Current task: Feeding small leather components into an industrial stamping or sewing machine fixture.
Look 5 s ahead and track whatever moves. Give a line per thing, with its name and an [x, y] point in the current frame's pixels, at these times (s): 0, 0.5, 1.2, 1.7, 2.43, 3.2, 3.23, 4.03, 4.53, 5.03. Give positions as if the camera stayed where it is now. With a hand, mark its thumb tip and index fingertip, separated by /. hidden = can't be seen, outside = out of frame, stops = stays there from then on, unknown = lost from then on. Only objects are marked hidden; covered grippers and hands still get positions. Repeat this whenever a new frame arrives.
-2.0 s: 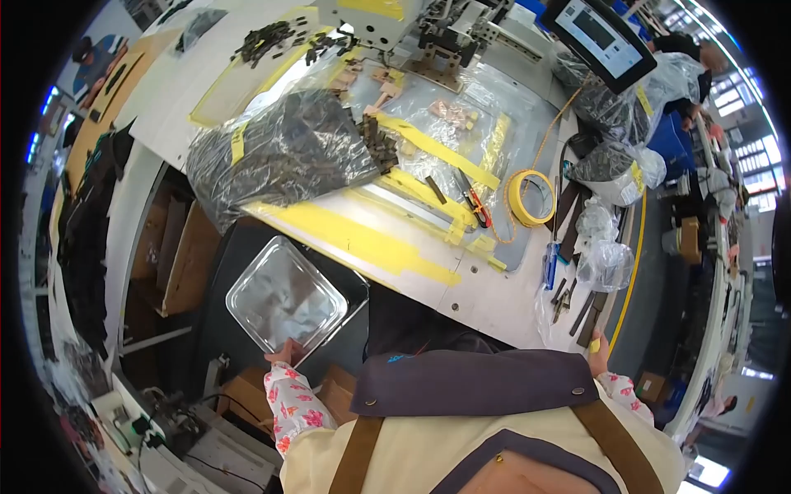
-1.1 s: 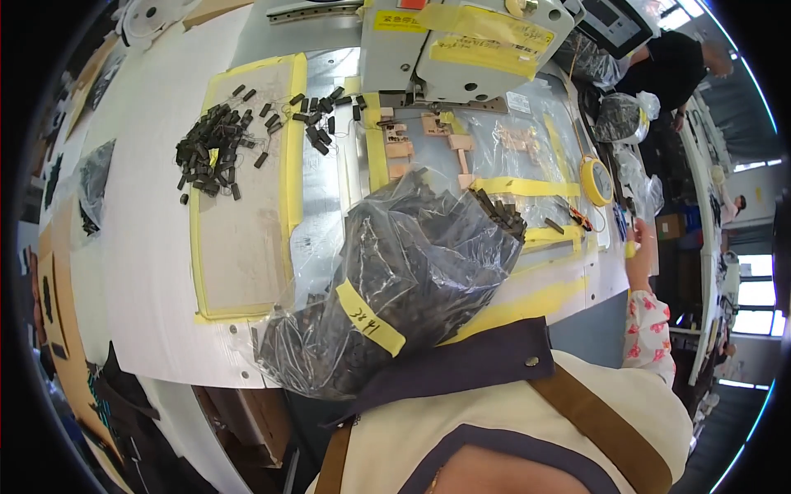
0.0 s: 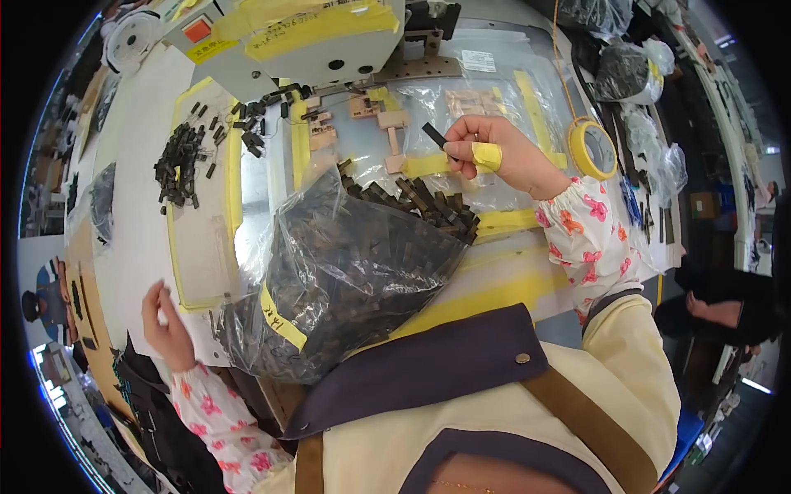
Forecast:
small dark leather strip: [438, 137] [380, 101] [382, 101] [386, 103] [375, 105] [375, 104] [375, 104] [372, 99] stops
left hand: [162, 294]/[160, 283] [349, 121]/[351, 103] [341, 112]/[346, 106] [349, 124]/[372, 107] [337, 128]/[364, 113] [342, 128]/[363, 113] [343, 129]/[364, 113] [334, 123]/[355, 105] [333, 121]/[354, 104] [336, 114]/[352, 100]
right hand: [446, 146]/[452, 150] [405, 109]/[402, 105] [417, 109]/[409, 104] [413, 108]/[405, 103] [403, 115]/[387, 110] [412, 111]/[392, 108] [411, 111]/[392, 108] [401, 107]/[386, 107] [399, 101]/[384, 104] [405, 104]/[385, 101]

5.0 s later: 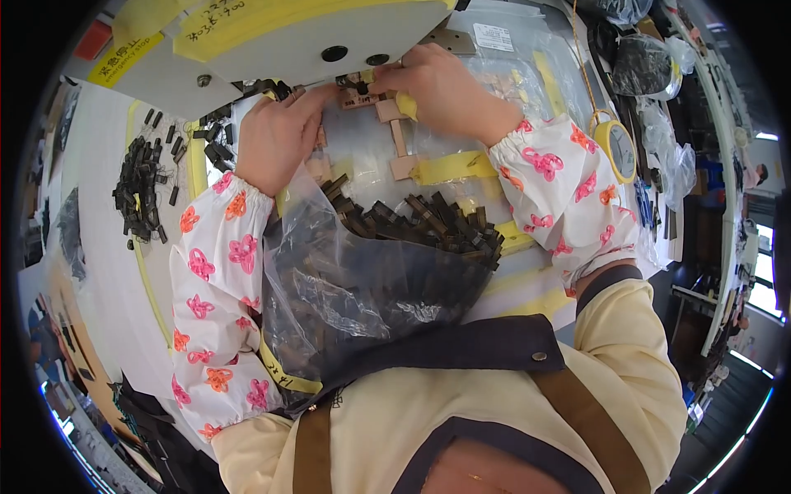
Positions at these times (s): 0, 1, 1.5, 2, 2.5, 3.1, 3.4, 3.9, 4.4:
small dark leather strip: hidden [386, 95] [380, 98] [378, 99] [363, 98] [366, 99] [361, 92] stops
left hand: [316, 109]/[335, 90] [316, 110]/[326, 97] [313, 116]/[333, 92] [332, 124]/[369, 99] [323, 125]/[356, 103] [322, 129]/[346, 100] [314, 123]/[340, 95] [314, 123]/[339, 97] [312, 116]/[329, 94]
right hand: [402, 93]/[377, 90] [416, 100]/[416, 100] [419, 101]/[409, 96] [395, 101]/[384, 95] [403, 106]/[387, 101] [400, 99]/[388, 98] [398, 95]/[384, 94] [397, 93]/[381, 95] [405, 94]/[379, 92]

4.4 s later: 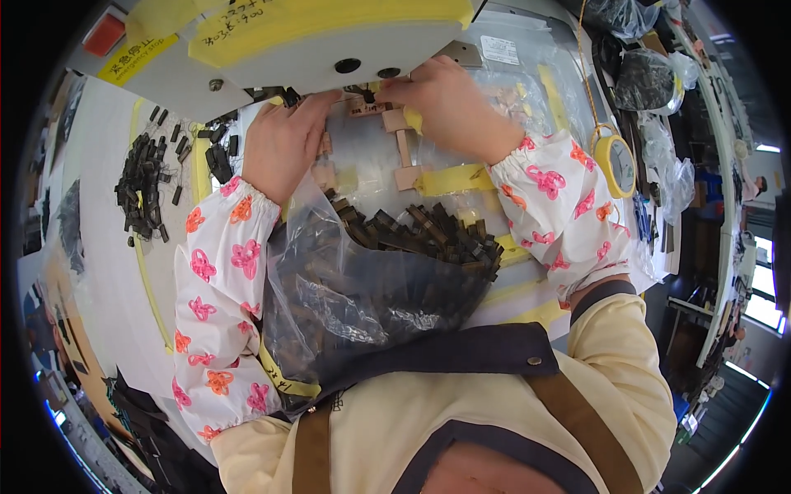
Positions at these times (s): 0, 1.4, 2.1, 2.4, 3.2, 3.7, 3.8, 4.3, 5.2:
small dark leather strip: hidden [384, 102] [393, 104] [385, 103] [368, 106] [367, 107] [369, 107] [379, 107] [368, 106]
left hand: [315, 122]/[333, 100] [326, 106]/[330, 94] [355, 127]/[374, 110] [354, 127]/[367, 112] [332, 126]/[356, 112] [323, 121]/[346, 106] [328, 120]/[344, 109] [321, 157]/[361, 109] [326, 129]/[349, 111]
right hand: [409, 103]/[383, 100] [423, 107]/[415, 100] [409, 108]/[394, 99] [414, 106]/[401, 97] [404, 113]/[384, 109] [400, 111]/[380, 109] [401, 110]/[381, 108] [417, 90]/[407, 76] [403, 111]/[386, 109]

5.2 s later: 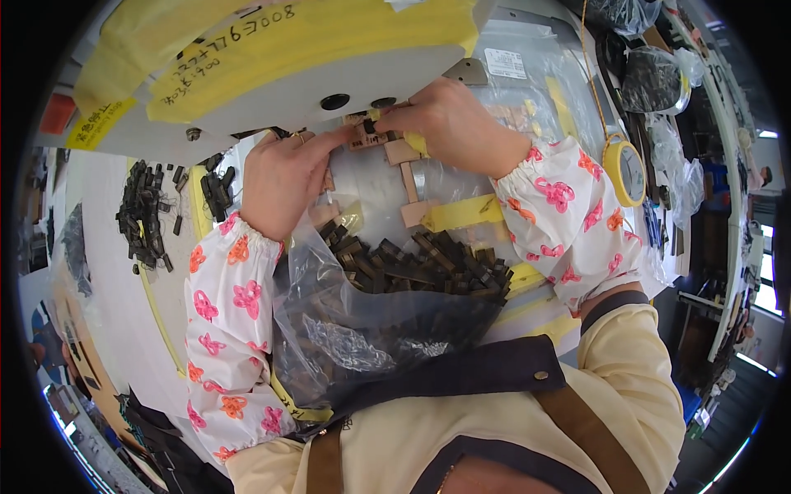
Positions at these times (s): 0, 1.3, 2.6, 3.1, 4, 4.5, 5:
small dark leather strip: hidden hidden hidden [409, 228] [380, 124] [378, 122] [369, 126]
left hand: [327, 152]/[349, 133] [319, 139]/[342, 124] [334, 131]/[333, 112] [329, 119]/[332, 111] [332, 140]/[347, 127] [336, 145]/[364, 128] [332, 146]/[355, 135]
right hand: [406, 130]/[388, 128] [405, 114]/[380, 117] [448, 262]/[436, 244] [435, 229]/[432, 216] [417, 126]/[400, 120] [396, 129]/[381, 118] [405, 132]/[389, 128]

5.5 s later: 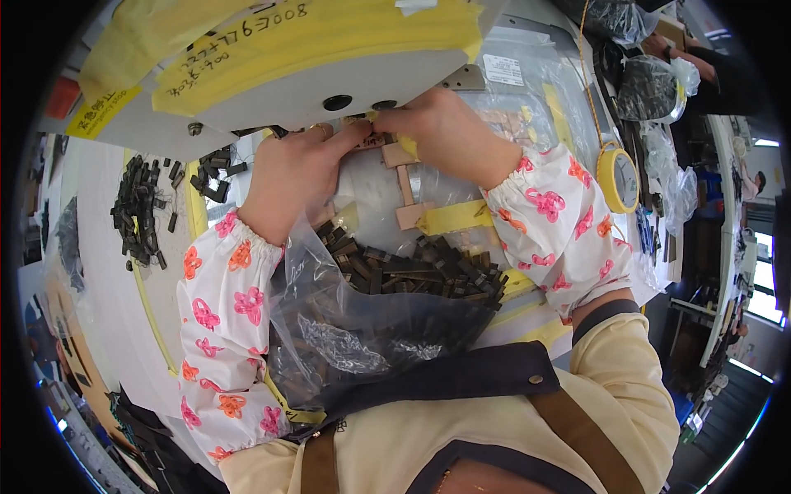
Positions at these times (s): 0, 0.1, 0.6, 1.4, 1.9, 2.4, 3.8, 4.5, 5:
small dark leather strip: hidden hidden hidden hidden hidden [382, 162] [385, 130] [366, 126] [373, 130]
left hand: [328, 149]/[359, 127] [324, 151]/[356, 130] [314, 144]/[349, 124] [321, 142]/[347, 125] [229, 163]/[235, 147] [328, 130]/[327, 115] [336, 151]/[363, 132] [329, 142]/[351, 135] [325, 148]/[362, 130]
right hand: [400, 133]/[384, 128] [401, 135]/[384, 130] [401, 126]/[382, 127] [402, 123]/[377, 120] [395, 256]/[400, 240] [392, 179]/[402, 167] [411, 127]/[398, 122] [401, 132]/[388, 128] [404, 132]/[389, 127]

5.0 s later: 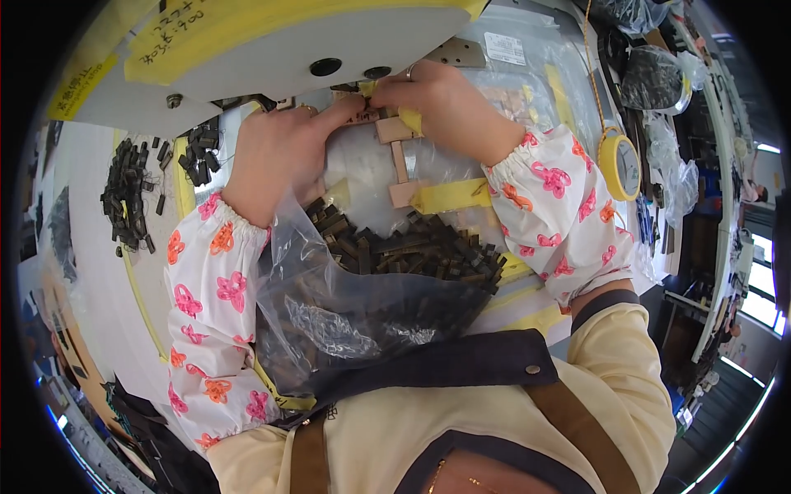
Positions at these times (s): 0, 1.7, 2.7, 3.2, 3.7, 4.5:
small dark leather strip: [367, 104] [354, 90] hidden hidden hidden hidden
left hand: [316, 123]/[355, 104] [309, 116]/[337, 97] [327, 118]/[332, 90] [322, 99]/[326, 88] [304, 116]/[329, 97] [329, 123]/[358, 105]
right hand: [399, 106]/[383, 101] [398, 97]/[372, 97] [419, 239]/[403, 232] [408, 107]/[403, 95] [416, 104]/[401, 98] [408, 103]/[396, 93]

